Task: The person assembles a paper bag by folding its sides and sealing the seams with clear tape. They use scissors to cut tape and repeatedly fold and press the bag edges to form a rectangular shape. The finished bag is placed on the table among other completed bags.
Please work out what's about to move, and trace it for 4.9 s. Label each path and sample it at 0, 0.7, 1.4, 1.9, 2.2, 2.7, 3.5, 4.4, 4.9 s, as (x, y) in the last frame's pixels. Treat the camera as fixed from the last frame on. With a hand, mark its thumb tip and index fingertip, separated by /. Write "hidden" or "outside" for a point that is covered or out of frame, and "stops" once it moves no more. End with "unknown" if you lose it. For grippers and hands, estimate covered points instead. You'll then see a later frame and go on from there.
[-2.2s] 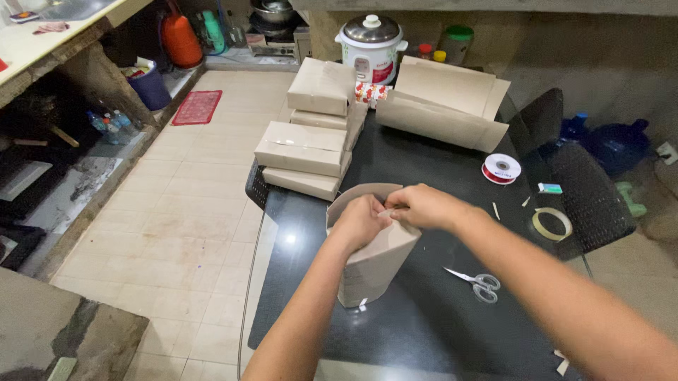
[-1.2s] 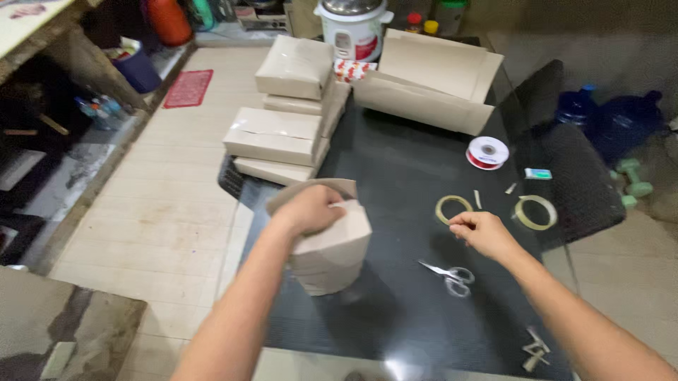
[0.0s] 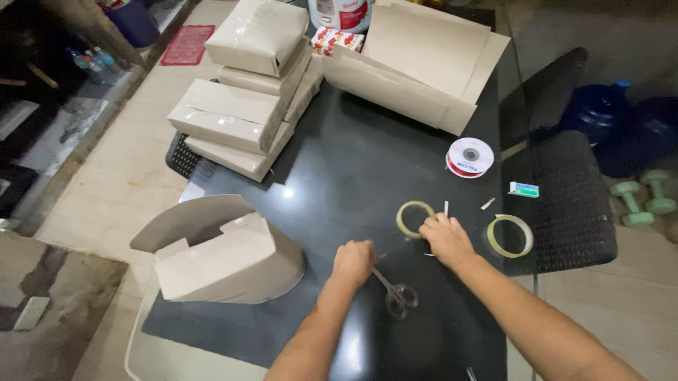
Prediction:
brown paper bag: (225, 254) (225, 254) (225, 254) (225, 254) (225, 254) (225, 254) (225, 254) (229, 265) (221, 275)
scissors with clear handles: (392, 291) (392, 291) (411, 315) (401, 301) (387, 292) (391, 296) (378, 317) stops
left hand: (372, 257)/(369, 256) (370, 283)/(372, 276) (360, 262)/(361, 261) (364, 276)/(363, 278) (365, 279)/(362, 281) (351, 286)/(352, 292) (315, 285)/(303, 265) (183, 269)/(168, 228) (177, 290)/(172, 245)
right hand: (430, 240)/(424, 238) (405, 238)/(407, 229) (433, 324)/(429, 313) (409, 308)/(409, 318) (395, 297)/(399, 308) (401, 312)/(407, 300) (312, 281)/(310, 280) (215, 250)/(219, 241) (193, 255)/(196, 237)

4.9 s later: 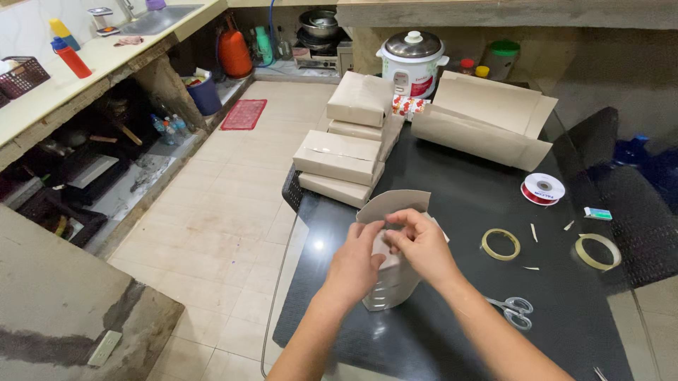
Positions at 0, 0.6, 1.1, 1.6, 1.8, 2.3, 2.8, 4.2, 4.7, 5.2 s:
brown paper bag: (390, 259) (389, 260) (393, 265) (399, 267) (397, 267) (397, 269) (398, 269) (416, 272) (405, 275) (378, 259)
left hand: (382, 259)/(380, 222) (371, 250)/(362, 229) (374, 251)/(365, 237) (378, 255)/(365, 239) (378, 253)/(365, 238) (376, 248)/(366, 234) (379, 252)/(364, 238) (394, 236)/(414, 223) (387, 249)/(405, 251) (399, 301)/(355, 250)
right hand: (389, 233)/(387, 221) (379, 238)/(381, 231) (384, 233)/(383, 230) (375, 243)/(376, 242) (375, 240)/(385, 232) (391, 256)/(389, 232) (377, 244)/(374, 230) (436, 232)/(427, 220) (432, 233)/(418, 220) (391, 255)/(396, 235)

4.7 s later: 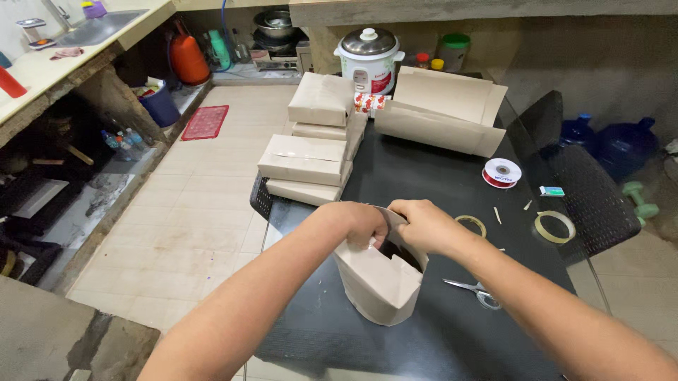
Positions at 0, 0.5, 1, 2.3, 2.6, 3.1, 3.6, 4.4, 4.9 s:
brown paper bag: (381, 270) (352, 258) (342, 274) (334, 277) (338, 272) (336, 275) (336, 275) (336, 279) (342, 276)
left hand: (361, 247)/(379, 246) (376, 298)/(328, 253) (333, 283)/(322, 277) (302, 277)/(309, 258) (331, 288)/(328, 272) (331, 289)/(326, 279) (316, 276)/(307, 269) (315, 268)/(306, 249) (371, 281)/(329, 233)
right hand: (402, 227)/(388, 215) (364, 254)/(368, 232) (383, 255)/(384, 256) (352, 262)/(351, 243) (346, 280)/(337, 260) (345, 280)/(335, 265) (376, 261)/(368, 238) (352, 260)/(343, 240) (382, 236)/(364, 215)

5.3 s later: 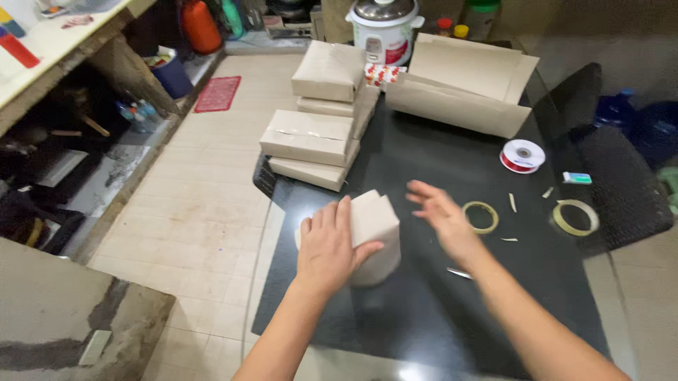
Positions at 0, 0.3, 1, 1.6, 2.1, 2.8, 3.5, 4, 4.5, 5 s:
brown paper bag: (360, 238) (382, 226) (373, 234) (371, 236) (371, 237) (369, 234) (369, 234) (369, 236) (373, 236) (378, 238)
scissors with clear handles: (468, 276) (477, 273) (451, 239) (424, 229) (427, 232) (425, 239) (426, 239) (429, 240) (439, 223) (437, 279)
left hand: (382, 248)/(343, 197) (405, 223)/(378, 180) (395, 227)/(363, 191) (394, 227)/(362, 192) (396, 227)/(363, 193) (395, 226)/(361, 191) (395, 228)/(362, 192) (395, 228)/(362, 192) (400, 233)/(366, 192) (404, 237)/(374, 190)
right hand: (433, 205)/(419, 192) (481, 282)/(485, 275) (452, 258)/(443, 260) (416, 249)/(432, 250) (425, 243)/(426, 251) (421, 256)/(439, 262) (425, 254)/(434, 263) (428, 252)/(437, 261) (435, 242)/(444, 250) (421, 237)/(420, 233)

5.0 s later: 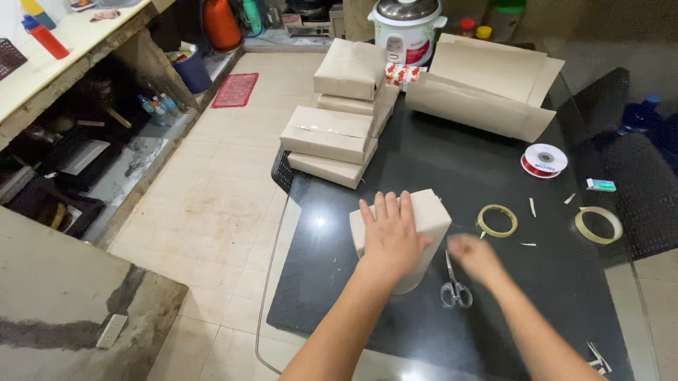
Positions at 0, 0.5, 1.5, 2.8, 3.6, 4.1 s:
brown paper bag: (403, 238) (404, 237) (388, 233) stops
scissors with clear handles: (453, 284) (453, 284) (453, 284) (453, 284) (491, 274) (505, 274)
thin roll of clear tape: (497, 220) (497, 220) (498, 218) (504, 196) (497, 202) (497, 202)
left hand: (430, 239)/(401, 190) (433, 236)/(400, 188) (493, 246)/(497, 223) (469, 260)/(470, 260) (455, 249)/(459, 253) (463, 252)/(465, 258)
right hand: (444, 241)/(442, 236) (448, 208)/(446, 211) (497, 239)/(496, 232) (505, 210)/(500, 205) (504, 282)/(503, 277) (514, 280)/(509, 288)

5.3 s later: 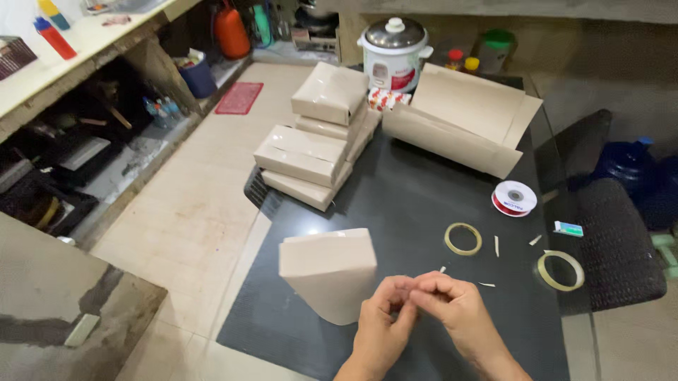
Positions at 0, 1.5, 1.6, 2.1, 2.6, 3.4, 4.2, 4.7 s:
left hand: (417, 299)/(417, 282) (364, 307)/(335, 246) (362, 306)/(334, 246) (357, 306)/(332, 249) (357, 307)/(331, 253) (359, 312)/(333, 257) (359, 311)/(328, 239) (348, 300)/(334, 244)
right hand: (418, 297)/(411, 293) (372, 255)/(373, 246) (368, 255)/(370, 245) (374, 240)/(374, 235) (359, 254)/(361, 254) (361, 244)/(367, 225) (396, 260)/(391, 258) (373, 308)/(389, 234)

